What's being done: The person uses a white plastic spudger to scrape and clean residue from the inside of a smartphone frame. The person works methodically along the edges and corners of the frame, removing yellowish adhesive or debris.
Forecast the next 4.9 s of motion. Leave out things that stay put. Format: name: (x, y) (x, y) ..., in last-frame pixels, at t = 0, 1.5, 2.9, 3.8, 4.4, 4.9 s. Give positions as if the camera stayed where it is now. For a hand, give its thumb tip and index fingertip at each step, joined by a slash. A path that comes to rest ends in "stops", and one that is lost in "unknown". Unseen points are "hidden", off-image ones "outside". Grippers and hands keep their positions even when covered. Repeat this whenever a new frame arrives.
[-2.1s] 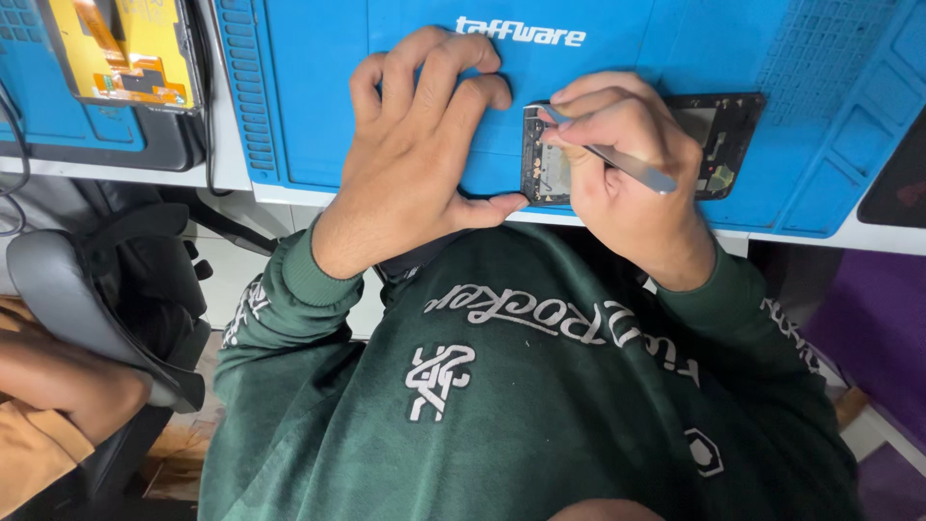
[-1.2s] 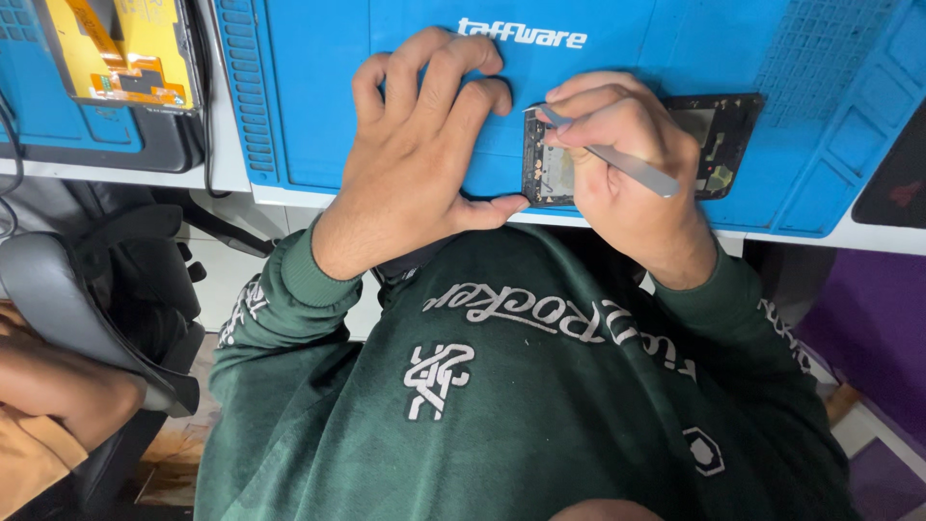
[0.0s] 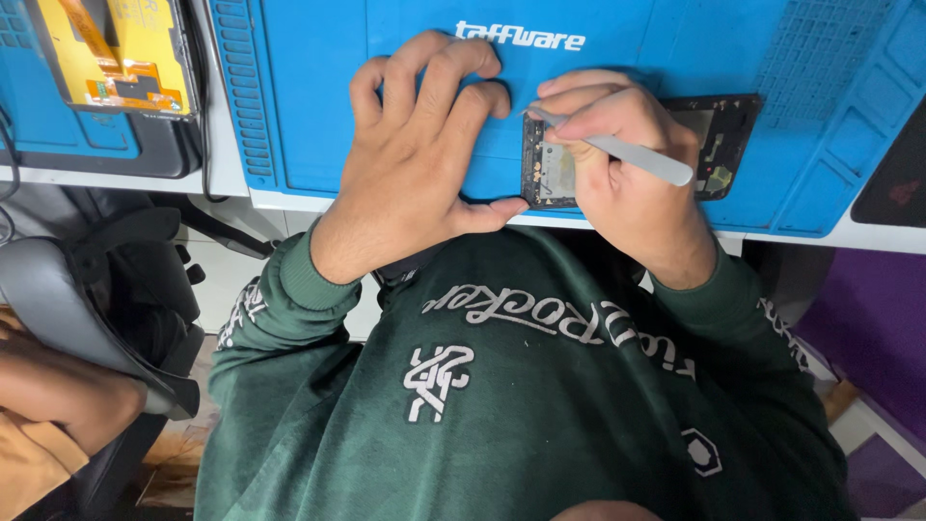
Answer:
curved metal tweezers: (608, 143) (656, 116) (624, 111) (604, 139) stops
left hand: (506, 212)/(489, 114) (502, 211)/(489, 112) (510, 211)/(511, 112) stops
right hand: (557, 113)/(573, 121) (581, 111)/(617, 89) (572, 91)/(578, 105) (585, 126)/(569, 132) (579, 116)/(561, 124) (574, 106)/(556, 117)

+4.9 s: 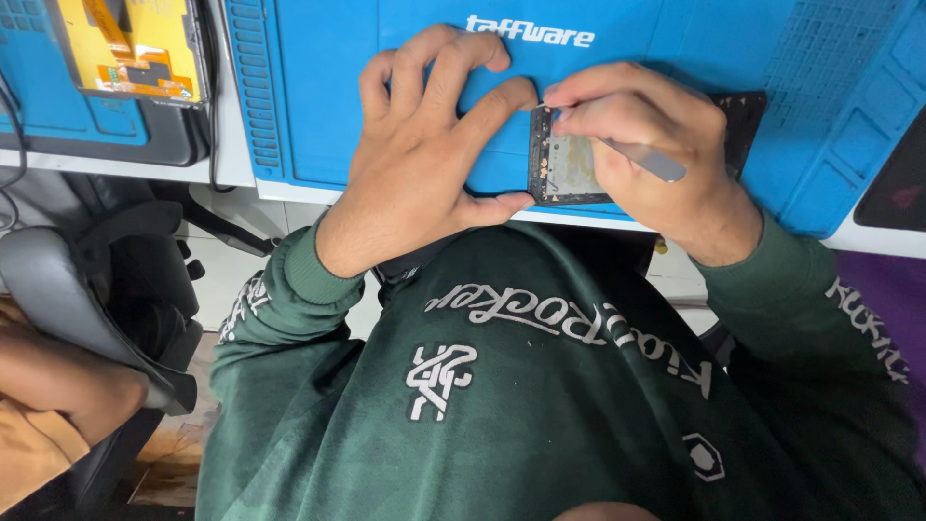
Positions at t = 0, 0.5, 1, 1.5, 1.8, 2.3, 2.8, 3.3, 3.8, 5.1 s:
curved metal tweezers: (611, 140) (619, 133) (622, 122) (621, 118) (622, 123) (616, 137) (620, 121) (665, 125) (640, 138) (655, 97)
black smartphone frame: (645, 148) (648, 149) (642, 154) (644, 151) (646, 150) (646, 149) (644, 149) (614, 149) (585, 151) (576, 147)
left hand: (516, 210)/(521, 107) (525, 209)/(523, 110) (518, 213)/(517, 112) (517, 213)/(511, 97) (518, 211)/(516, 97) (517, 210)/(508, 101) (519, 209)/(515, 98) (510, 123)/(490, 108) (442, 84)/(434, 73) (495, 195)/(483, 118)
right hand: (587, 104)/(569, 115) (596, 108)/(574, 118) (561, 107)/(587, 107) (574, 93)/(588, 104) (582, 106)/(583, 121) (588, 108)/(582, 118) (565, 103)/(569, 109) (611, 147)/(638, 102) (571, 205)/(622, 133) (571, 219)/(640, 92)

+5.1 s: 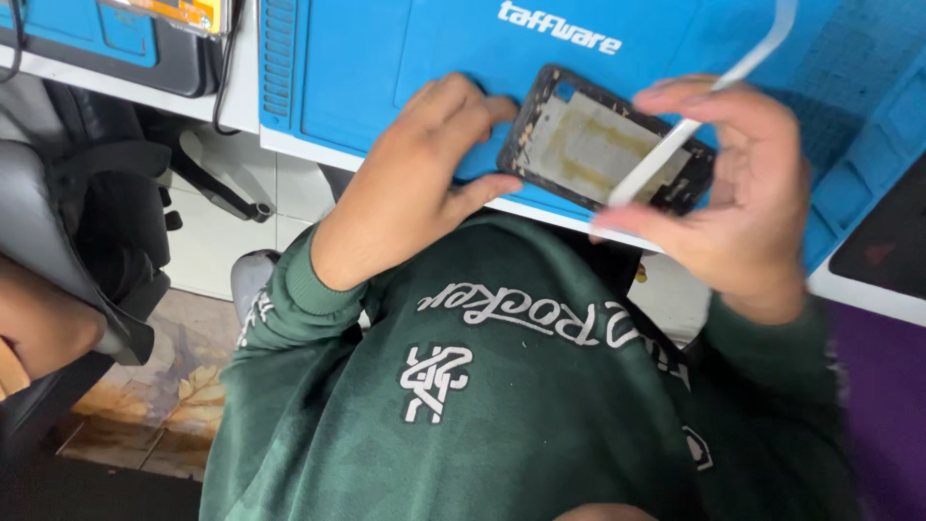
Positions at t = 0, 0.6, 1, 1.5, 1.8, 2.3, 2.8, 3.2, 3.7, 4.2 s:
curved metal tweezers: (702, 110) (624, 152) (609, 162) (600, 187) (607, 174) (592, 183) (603, 180) (736, 186) (710, 168) (742, 197)
black smartphone frame: (608, 151) (621, 161) (624, 154) (624, 156) (625, 153) (625, 152) (627, 150) (619, 157) (620, 158) (605, 165)
left hand: (516, 189)/(517, 108) (506, 196)/(533, 90) (503, 187)/(541, 84) (502, 188)/(543, 87) (501, 190)/(540, 90) (500, 183)/(541, 81) (484, 160)/(532, 86) (486, 161)/(527, 94) (476, 134)/(469, 125) (520, 205)/(526, 176)
right hand: (593, 223)/(690, 103) (565, 131)/(599, 123) (571, 128)/(572, 117) (550, 165)/(550, 160) (556, 141)/(556, 135) (539, 161)/(565, 164) (551, 161)/(566, 164) (666, 156)/(686, 147) (630, 209)/(689, 178) (683, 200)/(719, 188)

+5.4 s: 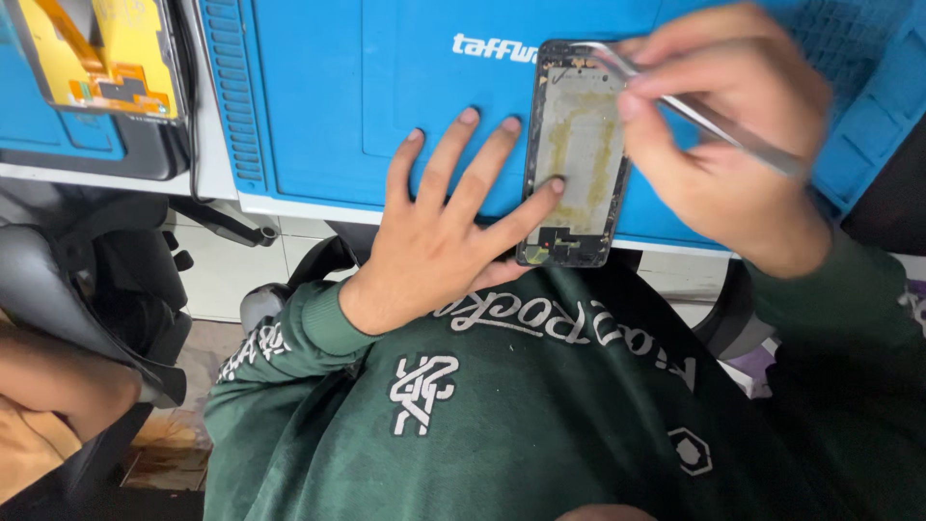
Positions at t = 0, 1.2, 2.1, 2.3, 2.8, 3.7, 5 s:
curved metal tweezers: (687, 107) (648, 126) (645, 127) (644, 122) (633, 139) (634, 135) (638, 128)
black smartphone frame: (579, 153) (576, 165) stops
left hand: (521, 268)/(554, 190) (554, 271)/(559, 185) stops
right hand: (620, 97)/(648, 91) (599, 106)/(616, 107) (606, 110)/(616, 116) (603, 107)/(609, 112) (598, 133)/(602, 134) (599, 118)/(598, 125) (593, 104)/(605, 117)

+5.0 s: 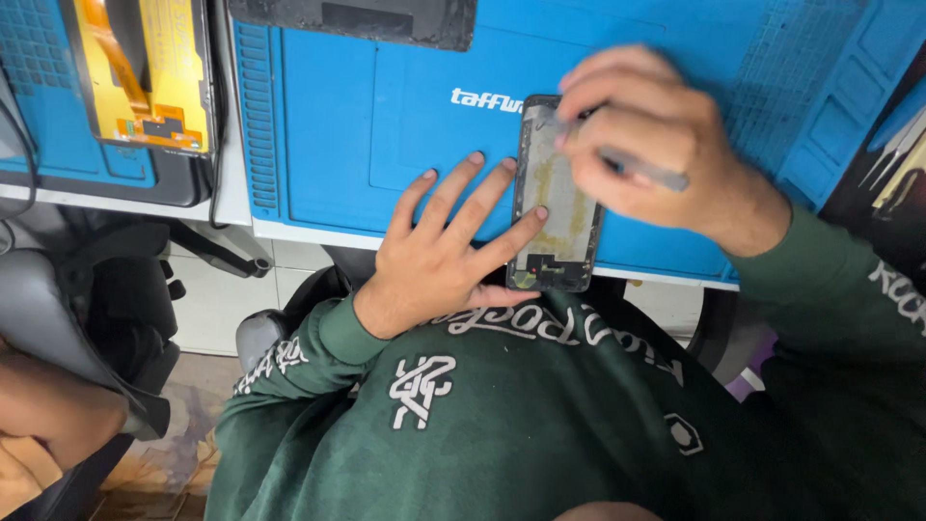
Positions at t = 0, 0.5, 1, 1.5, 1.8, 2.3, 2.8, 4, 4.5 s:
curved metal tweezers: (609, 152) (614, 141) (608, 153) (608, 145) (614, 144) (603, 157) (596, 180) (599, 144) (600, 162)
left hand: (543, 290)/(543, 206) (543, 291)/(543, 206) (541, 287)/(541, 205) (542, 287)/(541, 205) (542, 285)/(542, 204) (540, 286)/(539, 205) (536, 282)/(493, 204) (537, 278)/(479, 209) (537, 277)/(480, 212)
right hand: (570, 134)/(581, 142) (572, 132)/(585, 136) (574, 143)/(584, 148) (585, 134)/(590, 139) (583, 134)/(583, 136) (582, 152)/(589, 155) (559, 170)/(559, 172) (563, 144)/(572, 151) (566, 165)/(571, 165)

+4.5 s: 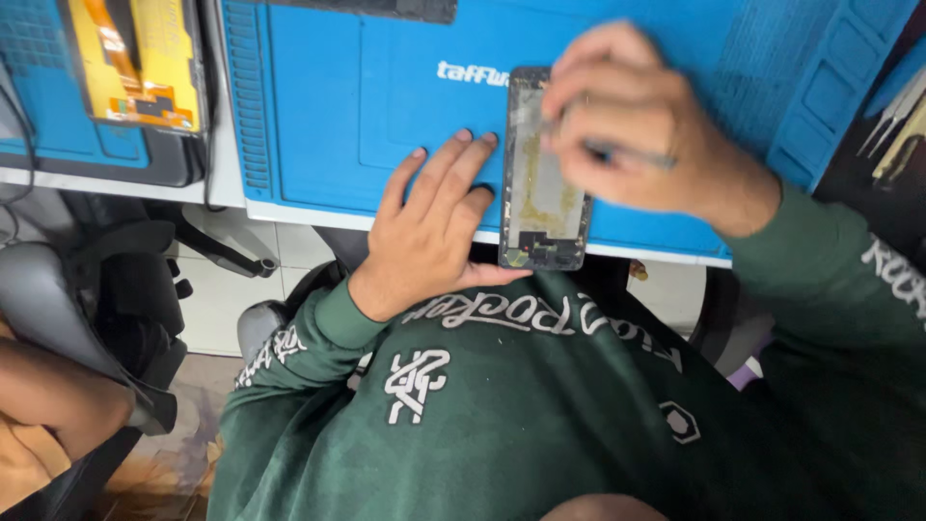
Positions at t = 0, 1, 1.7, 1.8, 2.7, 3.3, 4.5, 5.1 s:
curved metal tweezers: (599, 143) (598, 141) (589, 138) (586, 136) (585, 112) (589, 130) (566, 175) (563, 240)
black smartphone frame: (550, 168) (551, 171) (552, 170) (554, 170) (547, 163) (545, 157) (531, 155) (538, 145)
left hand: (536, 262)/(479, 195) (536, 261)/(478, 197) (538, 260)/(480, 198) (537, 263)/(481, 196) (533, 259)/(483, 183) (531, 253)/(475, 164) (533, 245)/(469, 135) (500, 240)/(501, 141)
right hand: (566, 147)/(570, 145) (570, 139)/(577, 145) (560, 120)/(562, 123) (543, 112)/(543, 110) (544, 107)/(544, 109) (548, 123)/(567, 124) (523, 173)/(520, 174) (518, 236)/(517, 231)

